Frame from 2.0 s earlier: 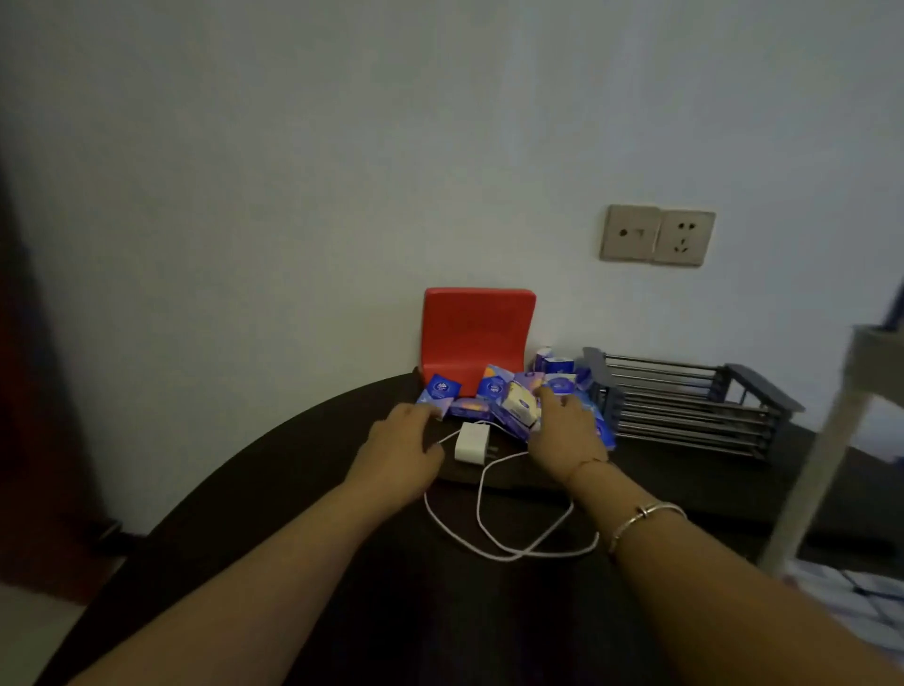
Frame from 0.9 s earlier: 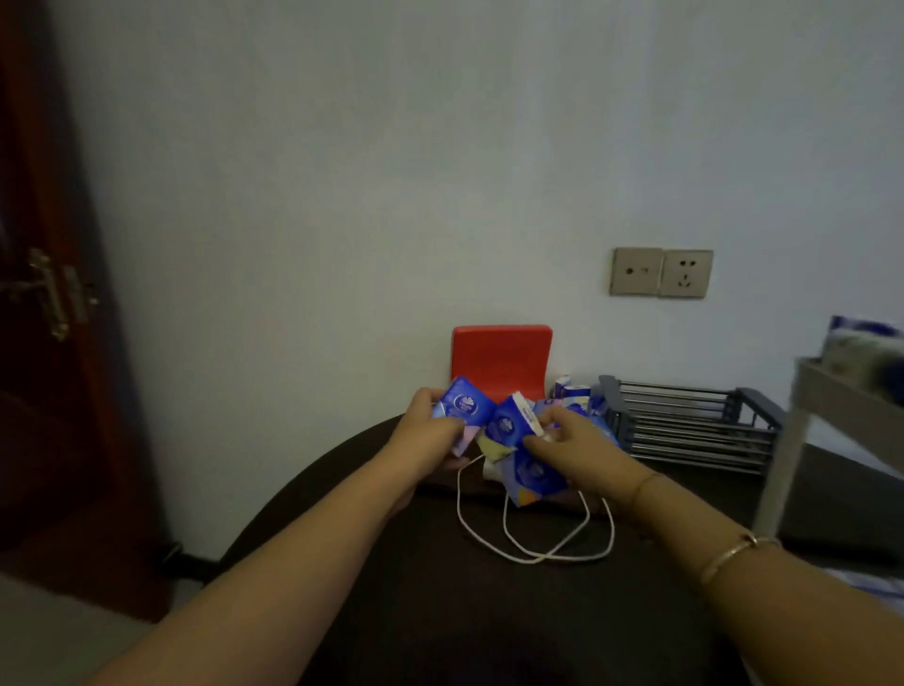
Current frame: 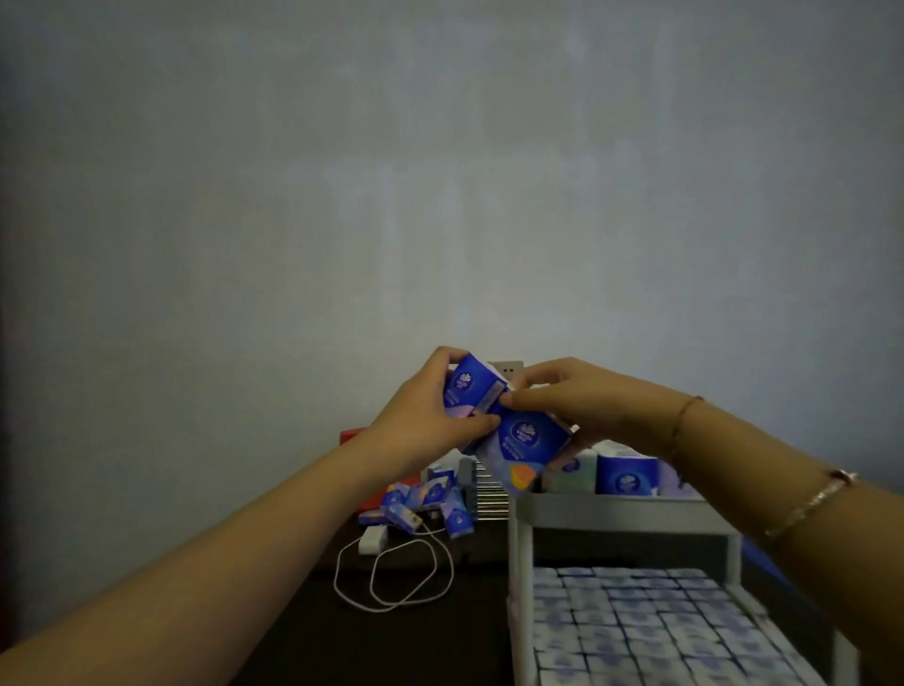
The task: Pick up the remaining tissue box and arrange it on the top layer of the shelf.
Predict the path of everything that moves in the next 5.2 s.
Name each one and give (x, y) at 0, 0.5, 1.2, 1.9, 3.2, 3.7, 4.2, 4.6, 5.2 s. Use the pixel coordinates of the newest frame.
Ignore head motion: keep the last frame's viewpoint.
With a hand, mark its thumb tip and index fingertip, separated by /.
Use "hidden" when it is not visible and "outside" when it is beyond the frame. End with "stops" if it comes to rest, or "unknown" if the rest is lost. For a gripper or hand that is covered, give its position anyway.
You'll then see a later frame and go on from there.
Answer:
blue and pink tissue pack: (473, 388) (628, 362) hidden hidden hidden hidden hidden hidden hidden
blue and pale yellow tissue pack: (500, 432) (661, 374) hidden hidden hidden hidden hidden hidden hidden
blue tissue pack with orange patch: (523, 447) (709, 371) (789, 385) (752, 440) hidden hidden hidden hidden hidden
purple and orange tissue pack: (367, 513) (367, 513) (367, 513) (367, 513) (367, 513) (367, 513) (379, 514) (382, 517) (404, 511)
left hand: (497, 416)/(479, 356) (665, 387)/(640, 331) (746, 409)/(718, 373) (700, 439)/(693, 429) (328, 493)/(341, 504) (354, 532)/(363, 528) (382, 520)/(379, 504) (390, 521)/(381, 515) (410, 525)/(402, 504)
right hand: (497, 395)/(504, 409) (687, 350)/(693, 367) (775, 381)/(782, 364) (748, 464)/(740, 415) (385, 484)/(380, 480) (409, 536)/(409, 525) (439, 524)/(445, 498) (436, 527)/(457, 501) (433, 531)/(450, 497)

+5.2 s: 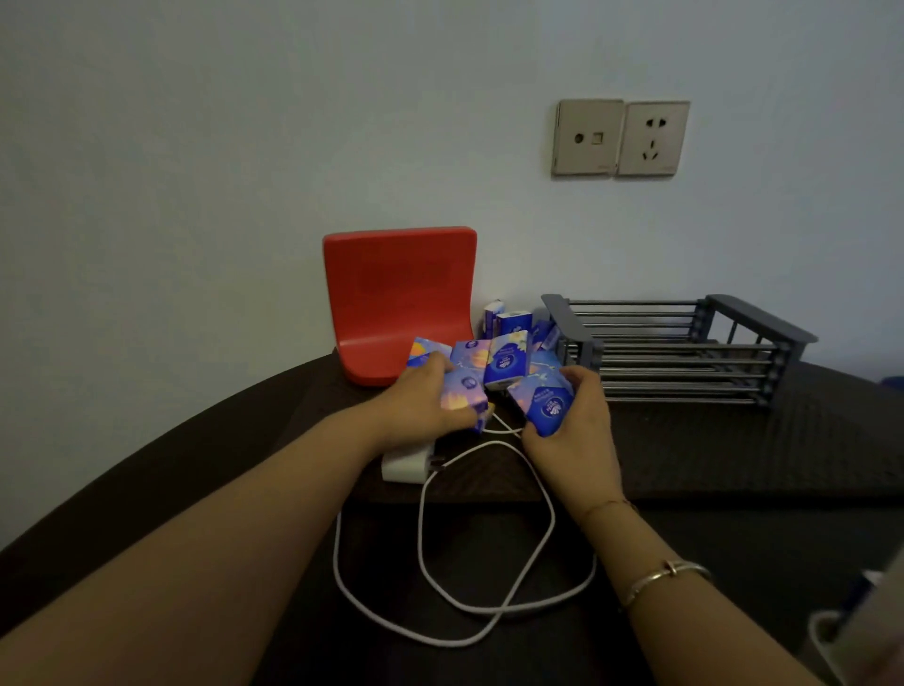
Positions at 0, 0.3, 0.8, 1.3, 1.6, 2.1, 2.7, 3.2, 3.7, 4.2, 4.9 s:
purple and orange tissue pack: (463, 389) (466, 393) (449, 310) hidden hidden hidden hidden hidden hidden hidden hidden
blue and yellow tissue pack: (480, 416) (479, 415) (511, 301) hidden hidden hidden hidden hidden hidden hidden hidden
two-tone blue tissue pack: (544, 397) (544, 396) (573, 346) hidden hidden hidden hidden hidden hidden hidden hidden
left hand: (480, 414)/(456, 374) (472, 425)/(459, 367) (509, 366)/(472, 281) unknown
right hand: (525, 426)/(557, 365) (526, 424)/(562, 367) (545, 390)/(575, 266) unknown

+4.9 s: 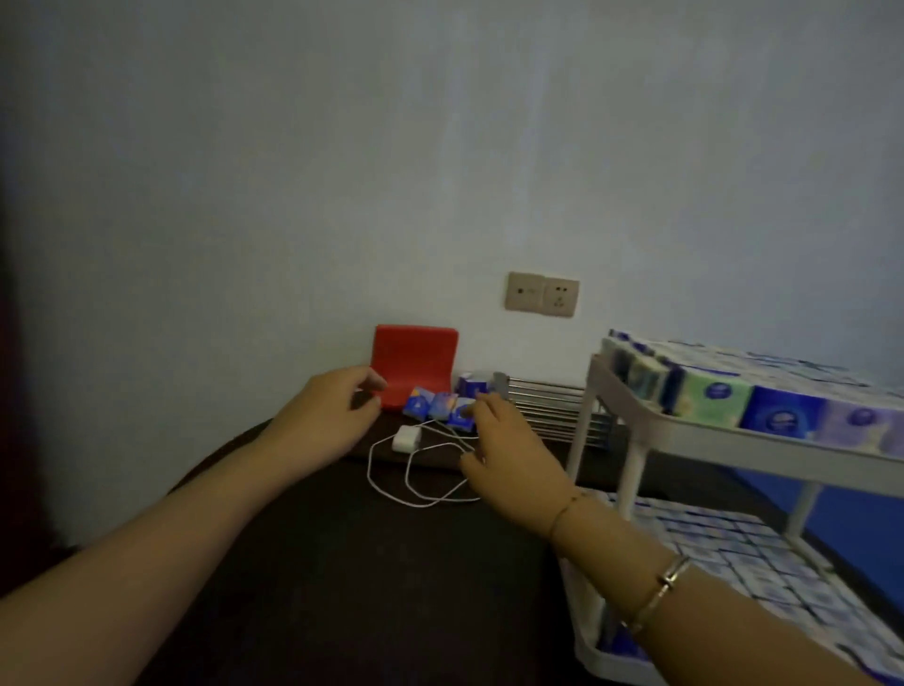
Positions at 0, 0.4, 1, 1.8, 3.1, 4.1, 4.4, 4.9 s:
blue tissue pack with orange corner: (418, 403) (418, 403) (423, 398) hidden (829, 388) (808, 409) stops
light blue and pink tissue pack: (442, 406) (442, 406) (444, 405) (414, 402) (755, 381) (745, 399) (734, 395) (734, 395)
left hand: (381, 398)/(394, 385) (401, 419)/(405, 404) (419, 402)/(423, 403) (413, 403)/(415, 403) (772, 390)/(773, 333) (761, 402)/(756, 351) (752, 383)/(744, 311) (412, 404)/(415, 370)
right hand: (461, 447)/(460, 403) (446, 430)/(455, 403) (439, 415)/(449, 390) (408, 429)/(418, 385) (814, 371)/(790, 342) (796, 409)/(751, 365) (794, 399)/(764, 322) (489, 408)/(474, 373)

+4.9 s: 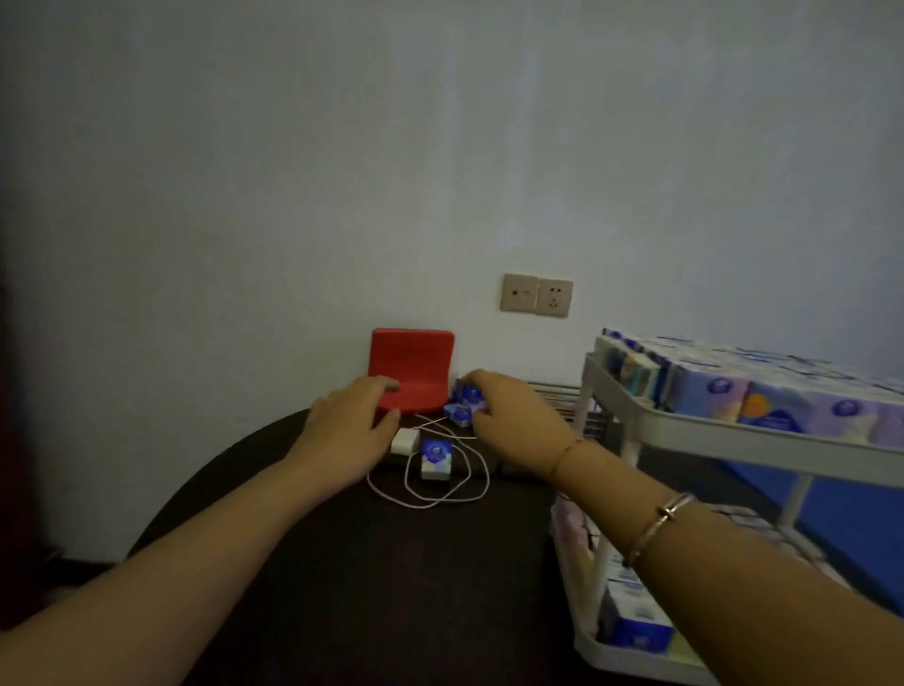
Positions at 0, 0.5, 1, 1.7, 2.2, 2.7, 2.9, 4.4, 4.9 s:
blue tissue pack with white flowers: (436, 458) (436, 458) (435, 459) (411, 435) (388, 413) (431, 370) (514, 336) (755, 330) (813, 333)
tissue pack with yellow swirl: (473, 414) (473, 414) (474, 412) (453, 399) (432, 387) (488, 359) (587, 342) (857, 342) outside
blue and lilac tissue pack: (458, 413) (458, 413) (458, 413) (447, 411) (446, 421) (515, 434) (630, 435) outside outside
left hand: (403, 408)/(405, 375) (421, 457)/(414, 428) (450, 473)/(435, 435) (429, 447)/(404, 414) (414, 425)/(381, 392) (443, 374)/(443, 321) (567, 313)/(543, 295) (899, 324)/(802, 311) outside/(857, 282)
right hand: (477, 410)/(461, 377) (459, 448)/(463, 427) (462, 431)/(467, 420) (453, 419)/(459, 405) (440, 393)/(439, 391) (512, 375)/(493, 373) (621, 363)/(588, 358) (898, 425)/(897, 388) outside

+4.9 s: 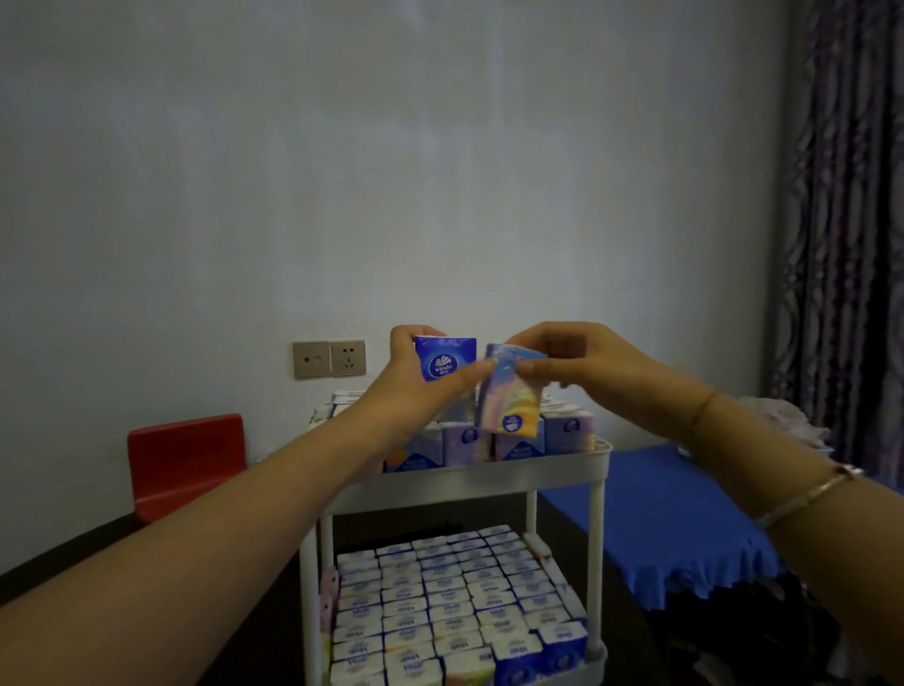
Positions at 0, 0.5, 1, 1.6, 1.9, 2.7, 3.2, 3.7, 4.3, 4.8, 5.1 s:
blue tissue pack with white flowers: (446, 375) (478, 420) (467, 437) (518, 435) (514, 432) (514, 432) hidden hidden hidden hidden hidden
tissue pack with yellow swirl: (513, 390) (581, 415) (562, 421) (563, 430) (564, 432) hidden hidden hidden hidden hidden hidden
dark blue and pink tissue pack: (275, 473) (275, 473) (275, 473) (275, 473) (275, 473) (275, 473) (275, 473) (267, 475) (283, 492) (250, 455) (247, 402)
pale blue floral tissue pack: (270, 471) (270, 471) (270, 471) (270, 471) (270, 471) (270, 471) (270, 471) (270, 471) (269, 467) (234, 429) (220, 376)
blue tissue pack with yellow edge: (294, 473) (294, 473) (294, 473) (294, 473) (294, 473) (294, 473) (294, 473) (281, 488) (280, 506) (259, 454) (241, 391)
left hand: (482, 356)/(444, 334) (490, 417)/(490, 367) (478, 449)/(484, 399) (519, 437)/(528, 398) (518, 436)/(523, 396) outside/(1, 584) (106, 536)/(124, 528) (228, 462)/(246, 445) (260, 469)/(271, 457) (225, 429)/(229, 421) (206, 375)/(204, 370)
right hand: (521, 364)/(507, 356) (579, 407)/(571, 382) (559, 417)/(550, 375) (569, 408)/(564, 396) (558, 423)/(563, 394) (152, 597)/(160, 554) (239, 498)/(240, 479) (278, 474)/(268, 450) (274, 482)/(268, 471) (253, 437)/(243, 433) (214, 380)/(220, 367)

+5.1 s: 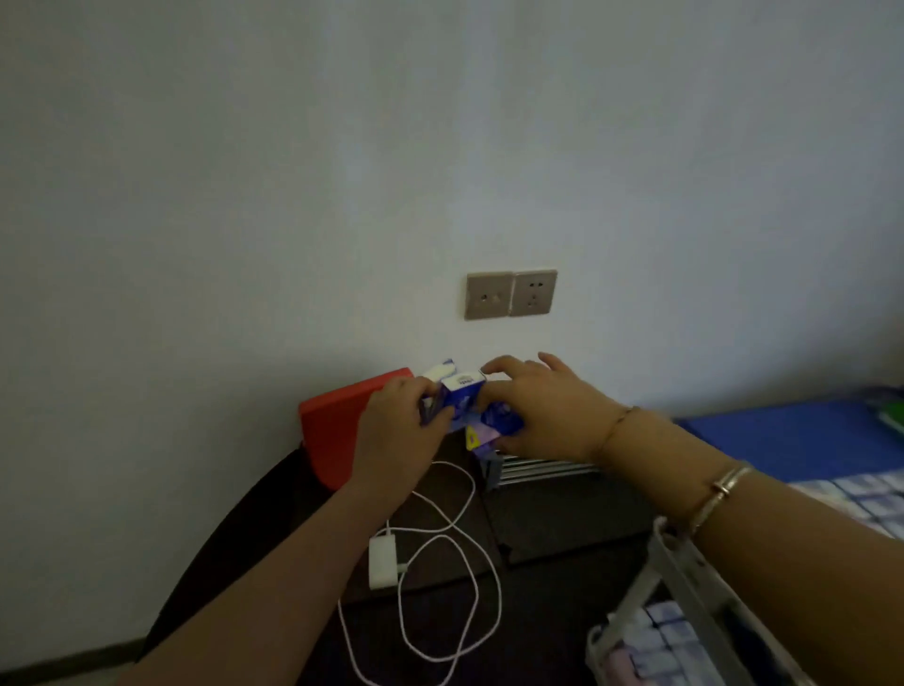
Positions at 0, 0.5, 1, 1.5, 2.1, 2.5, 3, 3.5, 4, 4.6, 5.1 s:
dark blue and pink tissue pack: (459, 397) (855, 458) outside outside outside outside outside outside outside hidden hidden
pale blue floral tissue pack: (438, 378) (832, 503) outside outside outside outside outside outside outside outside outside
blue tissue pack with yellow edge: (492, 426) outside outside outside hidden hidden hidden hidden outside stops
left hand: (447, 406)/(438, 394) outside outside outside outside outside outside outside outside outside outside
right hand: (484, 441)/(471, 400) outside outside outside outside outside outside outside outside outside outside

